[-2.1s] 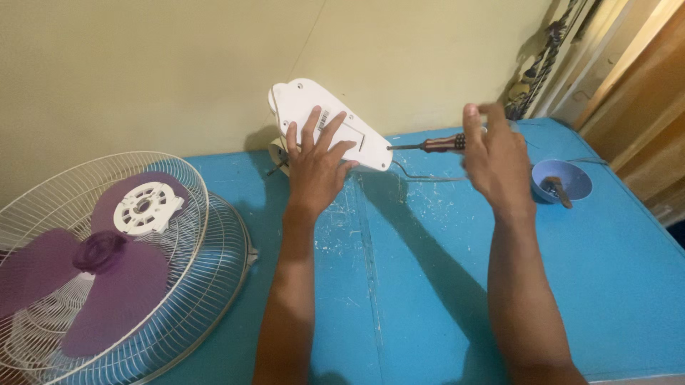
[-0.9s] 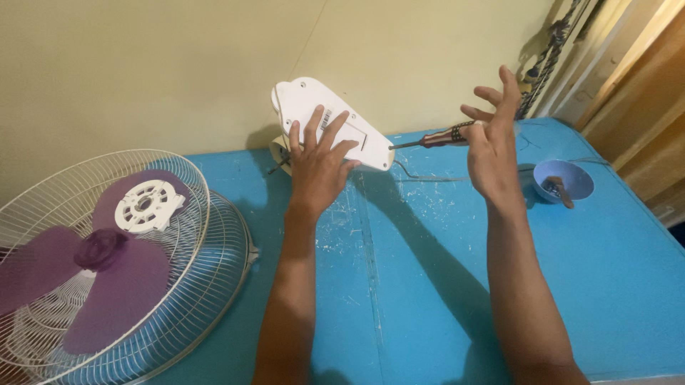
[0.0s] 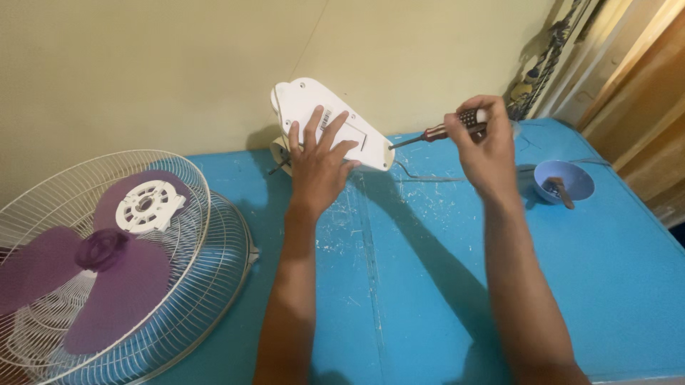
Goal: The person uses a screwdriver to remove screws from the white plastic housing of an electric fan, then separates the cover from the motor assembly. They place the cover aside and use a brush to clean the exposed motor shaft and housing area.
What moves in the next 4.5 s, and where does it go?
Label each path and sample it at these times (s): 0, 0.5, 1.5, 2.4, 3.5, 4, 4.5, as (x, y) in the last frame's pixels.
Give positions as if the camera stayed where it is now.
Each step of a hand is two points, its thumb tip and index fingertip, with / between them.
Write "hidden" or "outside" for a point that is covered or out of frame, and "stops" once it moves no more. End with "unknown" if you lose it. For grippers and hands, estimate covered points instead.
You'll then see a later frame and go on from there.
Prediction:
red and black screwdriver: (440, 132) (441, 135) (435, 141) (438, 148) (442, 147) (451, 152) (408, 137)
right hand: (449, 118)/(466, 106) (473, 120)/(481, 90) (445, 121)/(469, 95) (445, 141)/(458, 127) (458, 150)/(467, 132) (455, 172)/(464, 168) (389, 156)/(406, 153)

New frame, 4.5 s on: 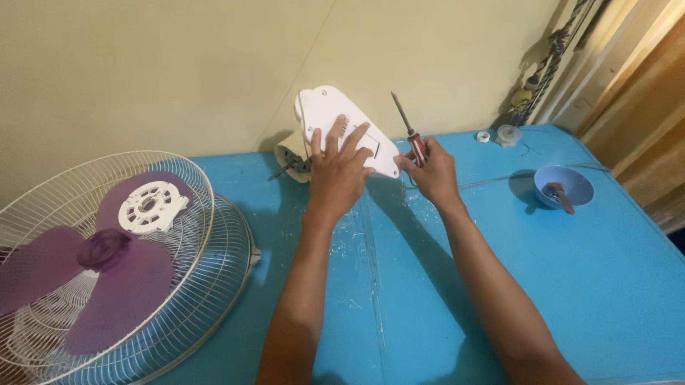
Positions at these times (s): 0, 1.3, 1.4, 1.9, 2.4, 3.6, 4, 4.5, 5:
red and black screwdriver: (414, 140) (415, 140) (416, 139) (473, 126) (550, 138) (449, 163) (446, 161) (440, 160) (439, 158)
white plastic cover plate: (347, 129) (346, 131) (346, 131) (343, 132) (311, 134) (348, 125) stops
white fan motor and housing assembly: (299, 151) (298, 152) (297, 152) (296, 154) (267, 160) (300, 147) stops
left hand: (371, 172)/(367, 160) (371, 172)/(368, 161) (371, 173)/(368, 162) (368, 172)/(364, 159) (343, 175)/(338, 162) (373, 166)/(369, 153) stops
right hand: (396, 159)/(412, 156) (399, 157)/(413, 157) (401, 157)/(412, 153) (456, 150)/(467, 141) (531, 161)/(544, 157) (456, 169)/(457, 157) (450, 167)/(457, 144) (441, 150)/(465, 147) (443, 164)/(449, 157)

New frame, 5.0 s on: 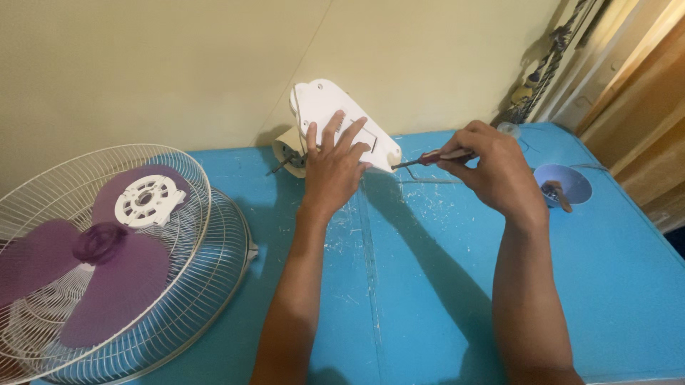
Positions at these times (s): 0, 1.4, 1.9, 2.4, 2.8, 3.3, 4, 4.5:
right hand: (439, 164)/(445, 156) (469, 162)/(447, 126) (466, 113)/(474, 95) (451, 152)/(466, 136) (451, 166)/(447, 126) (469, 110)/(468, 109) (453, 164)/(454, 131) (458, 120)/(468, 89)

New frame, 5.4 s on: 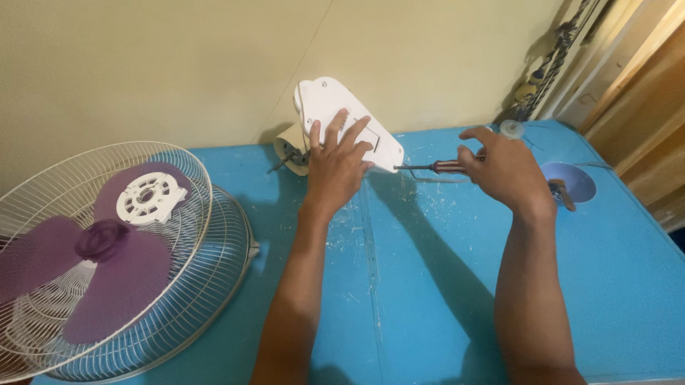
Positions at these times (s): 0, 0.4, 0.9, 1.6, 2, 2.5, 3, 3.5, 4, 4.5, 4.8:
red and black screwdriver: (444, 166) (444, 157) (443, 158) (444, 171) (446, 164) (446, 170) (448, 172) (452, 172) (405, 149) (400, 150) (453, 135)
right hand: (459, 151)/(465, 134) (455, 164)/(464, 127) (455, 125)/(473, 102) (462, 148)/(470, 150) (460, 169)/(467, 137) (455, 179)/(471, 152) (463, 174)/(473, 161) (469, 188)/(456, 171) (401, 177)/(414, 158) (398, 169)/(408, 161) (441, 158)/(447, 147)

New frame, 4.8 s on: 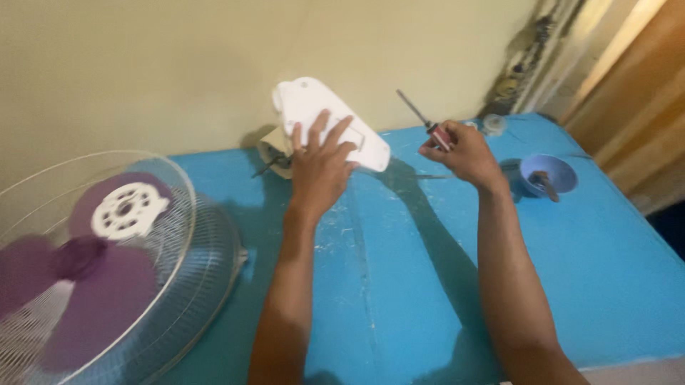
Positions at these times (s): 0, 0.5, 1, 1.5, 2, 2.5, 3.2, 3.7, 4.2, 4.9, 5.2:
red and black screwdriver: (435, 130) (547, 132) (516, 150) (460, 187) (430, 221) stops
white plastic cover plate: (331, 125) (308, 120) (341, 112) (337, 112) (337, 112) (363, 122) (370, 131) (373, 134) (377, 134) (454, 136) (459, 145)
white fan motor and housing assembly: (283, 148) (256, 145) (290, 134) (289, 134) (290, 136) (299, 131) (312, 129) (312, 132) (311, 132) (344, 132) (348, 131)
left hand: (356, 165)/(354, 150) (335, 162)/(331, 147) (367, 155)/(365, 140) (363, 155)/(361, 141) (342, 153)/(365, 137) (352, 157)/(351, 104) (366, 170)/(346, 97) (370, 168)/(354, 100) (366, 170)/(357, 104) (369, 168)/(356, 100) (372, 165)/(358, 95)
right hand: (425, 153)/(431, 142) (516, 154)/(529, 149) (506, 160)/(510, 164) (474, 201)/(464, 188) (399, 163)/(402, 132) (371, 160)/(378, 127) (366, 170)/(386, 111) (373, 169)/(377, 117) (370, 173)/(381, 112) (435, 152)/(463, 110) (442, 161)/(466, 131)

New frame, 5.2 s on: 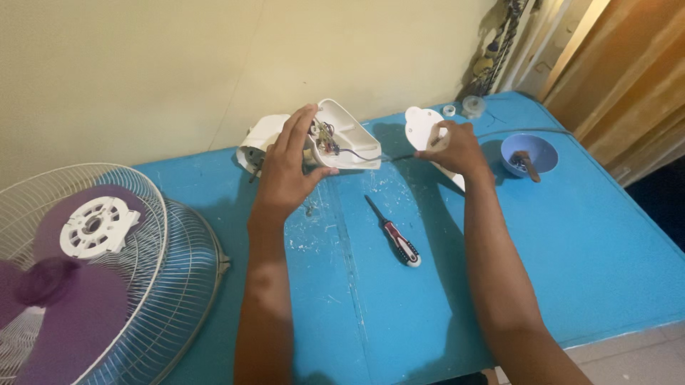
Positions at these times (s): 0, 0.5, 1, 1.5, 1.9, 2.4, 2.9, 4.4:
white plastic cover plate: (432, 142) (431, 149) (443, 136) (449, 124) (454, 114) (409, 106) (313, 98) (383, 130)
white fan motor and housing assembly: (311, 142) (312, 141) (315, 160) (324, 153) (327, 148) stops
left hand: (339, 175)/(316, 105) (339, 174)/(315, 104) (382, 178)/(367, 147) (398, 187)/(397, 177) (400, 209)/(408, 192) (394, 170)/(387, 142) (332, 147)/(318, 127) (436, 144)/(391, 136)
right hand: (417, 160)/(439, 128) (414, 164)/(435, 134) (424, 145)/(449, 110) (432, 134)/(458, 94) (436, 129)/(463, 81) (402, 115)/(450, 71) (359, 182)/(358, 130) (419, 172)/(410, 157)

